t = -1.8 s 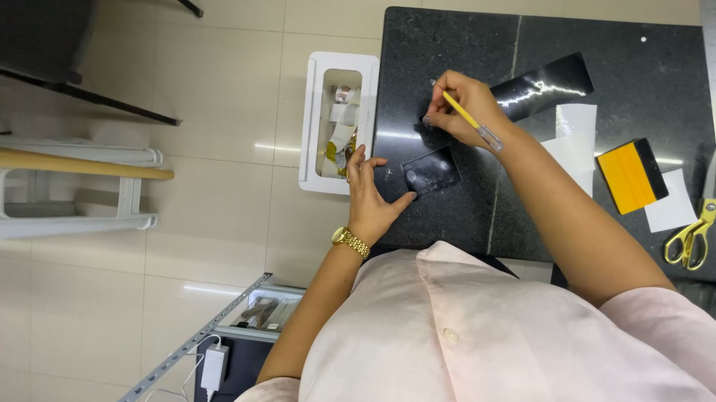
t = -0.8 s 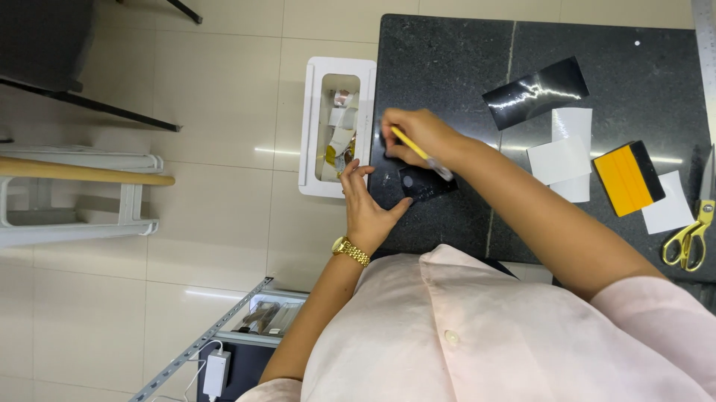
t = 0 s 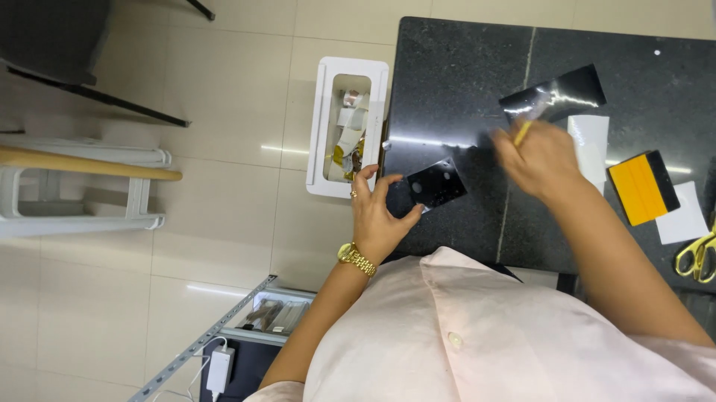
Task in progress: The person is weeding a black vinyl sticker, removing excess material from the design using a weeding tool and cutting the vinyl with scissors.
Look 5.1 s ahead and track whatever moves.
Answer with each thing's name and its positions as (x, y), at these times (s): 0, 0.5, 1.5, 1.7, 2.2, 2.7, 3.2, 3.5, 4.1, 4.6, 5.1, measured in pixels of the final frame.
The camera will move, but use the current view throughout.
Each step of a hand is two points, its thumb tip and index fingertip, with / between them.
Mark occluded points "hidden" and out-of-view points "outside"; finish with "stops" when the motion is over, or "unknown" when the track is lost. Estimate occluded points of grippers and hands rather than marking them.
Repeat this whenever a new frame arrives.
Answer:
yellow-handled weeding knife: (525, 130) (522, 155) stops
small black vinyl sticker: (436, 185) (457, 173) (462, 165) (451, 163) (440, 172) (429, 175) (459, 147) (474, 134) (462, 139) (459, 142) (456, 140)
left hand: (419, 209)/(398, 182) (446, 193)/(438, 198) (428, 185)/(433, 185) (425, 180)/(432, 183) (440, 180)/(445, 188) (450, 189)/(450, 196) (458, 172)/(461, 178) (460, 163)/(461, 167) (454, 159)/(454, 163) (445, 154)/(445, 157) (448, 149)/(449, 151)
right hand: (496, 140)/(515, 149) (475, 190)/(484, 183) (477, 178)/(498, 145) (493, 148)/(499, 136) (453, 185)/(454, 184) (460, 196)/(462, 199) (470, 173)/(476, 177) (477, 160)/(480, 164) (476, 152)/(480, 154) (477, 151)/(477, 144) (474, 149)/(475, 144)

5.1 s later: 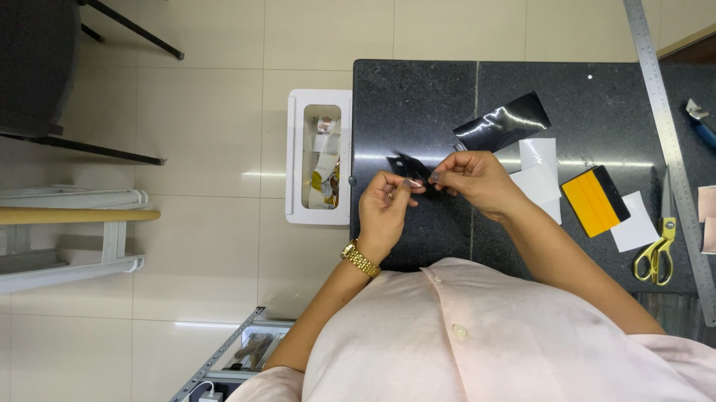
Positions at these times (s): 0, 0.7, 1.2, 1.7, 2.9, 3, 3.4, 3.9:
small black vinyl sticker: (416, 171) (413, 172) (416, 173) (411, 170) (422, 188) (425, 197) (427, 210) (429, 213)
white gridded backing paper square: (533, 186) (533, 186) (533, 186) (533, 186) (533, 186) (533, 186) (543, 189) (481, 212)
left hand: (408, 182)/(409, 185) (410, 185)/(412, 187) (411, 185)/(412, 186) (412, 184)/(414, 187) (404, 202)/(401, 201) (401, 214)/(400, 212) (399, 220)/(404, 219) (397, 214)/(404, 215)
right hand: (433, 179)/(433, 175) (434, 178)/(431, 176) (429, 183)/(426, 178) (429, 181)/(429, 178) (449, 194)/(450, 183) (512, 171)/(507, 163) (545, 206)/(544, 169) (493, 213)/(476, 214)

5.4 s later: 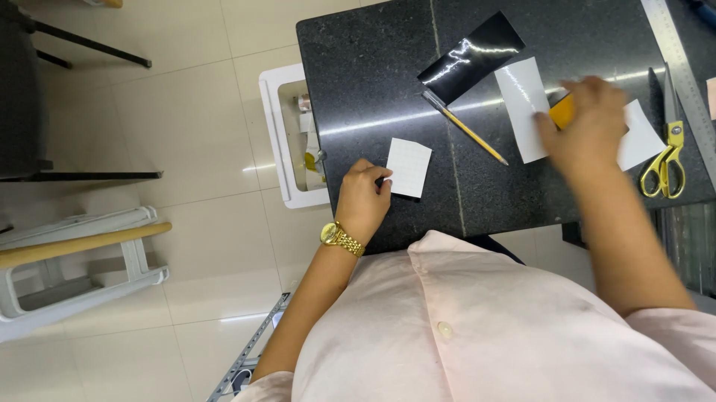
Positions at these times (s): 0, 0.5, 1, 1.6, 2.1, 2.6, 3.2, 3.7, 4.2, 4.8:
orange squeegee with black edge: (573, 112) (607, 111) (407, 185) (410, 179) (433, 180) (445, 156) (416, 167) (565, 126) (604, 127) (604, 127)
left hand: (386, 181)/(391, 174) (392, 193)/(399, 154) (392, 196)/(391, 149) (391, 198)/(390, 151) (391, 200)/(390, 152) (391, 196)/(390, 148) (392, 198)/(391, 150) (391, 201)/(391, 149) (394, 201)/(383, 150) (396, 183)/(365, 143)
right hand: (538, 115)/(563, 82) (614, 100)/(639, 79) (411, 185)/(410, 146) (413, 177)/(421, 140) (429, 179)/(447, 141) (438, 154)/(463, 121) (409, 169)/(422, 133) (557, 107)/(601, 86) (428, 170)/(426, 141) (428, 147)/(421, 131)

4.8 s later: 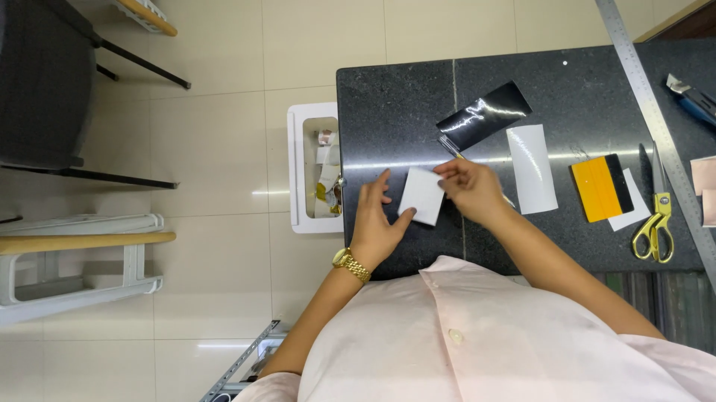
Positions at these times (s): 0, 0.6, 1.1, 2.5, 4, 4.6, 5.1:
small black vinyl sticker: (404, 206) (410, 206) (414, 174) (391, 171) (391, 180) (387, 178) (406, 164)
white gridded backing paper square: (422, 195) (421, 179) (417, 158) (423, 174) stops
left hand: (410, 212)/(387, 173) (396, 196)/(399, 191) (409, 185)/(414, 184) (389, 191)/(385, 189) (408, 193)/(408, 188) (406, 193)/(411, 192) (411, 194)/(412, 198)
right hand: (441, 185)/(437, 170) (448, 179)/(447, 163) (409, 191)/(415, 176) (411, 187)/(410, 189) (419, 185)/(409, 188) (416, 188)/(412, 190) (421, 183)/(421, 186)

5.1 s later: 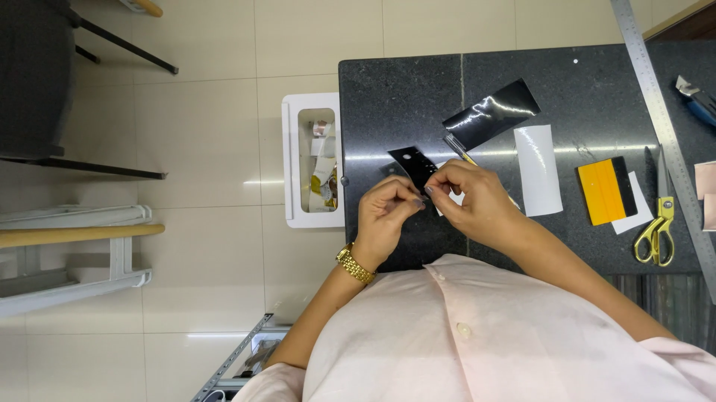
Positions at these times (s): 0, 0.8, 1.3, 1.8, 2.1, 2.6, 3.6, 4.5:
small black vinyl sticker: (416, 168) (420, 173) (415, 171) (422, 167) (427, 170) (430, 166) (428, 170) (435, 168)
left hand: (420, 198)/(421, 202) (409, 188)/(403, 185) (415, 189)/(417, 179) (414, 189)/(417, 178) (416, 188)/(419, 178) (417, 191)/(416, 181) stops
right hand: (431, 187)/(430, 190) (433, 187)/(432, 179) (437, 182)/(431, 181) (426, 183)/(424, 177) (426, 181)/(426, 174) (427, 188)/(426, 181) stops

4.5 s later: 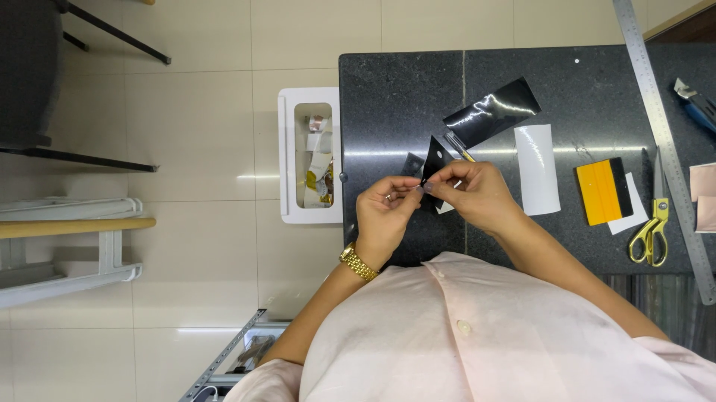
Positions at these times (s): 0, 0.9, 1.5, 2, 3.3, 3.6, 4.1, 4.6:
yellow-handled weeding knife: (480, 169) (480, 169) (480, 169) (480, 169) (432, 250) (426, 250) stops
small black vinyl sticker: (436, 165) (427, 183) (431, 170) (407, 193) (408, 211) stops
left hand: (421, 192)/(420, 181) (423, 195)/(422, 184) (418, 194)/(415, 177) (380, 211)/(385, 207) stops
right hand: (425, 187)/(427, 181) (432, 192)/(431, 192) (434, 187)/(428, 177) (427, 218)/(420, 212) (400, 222)/(403, 226) (395, 219)/(396, 224) stops

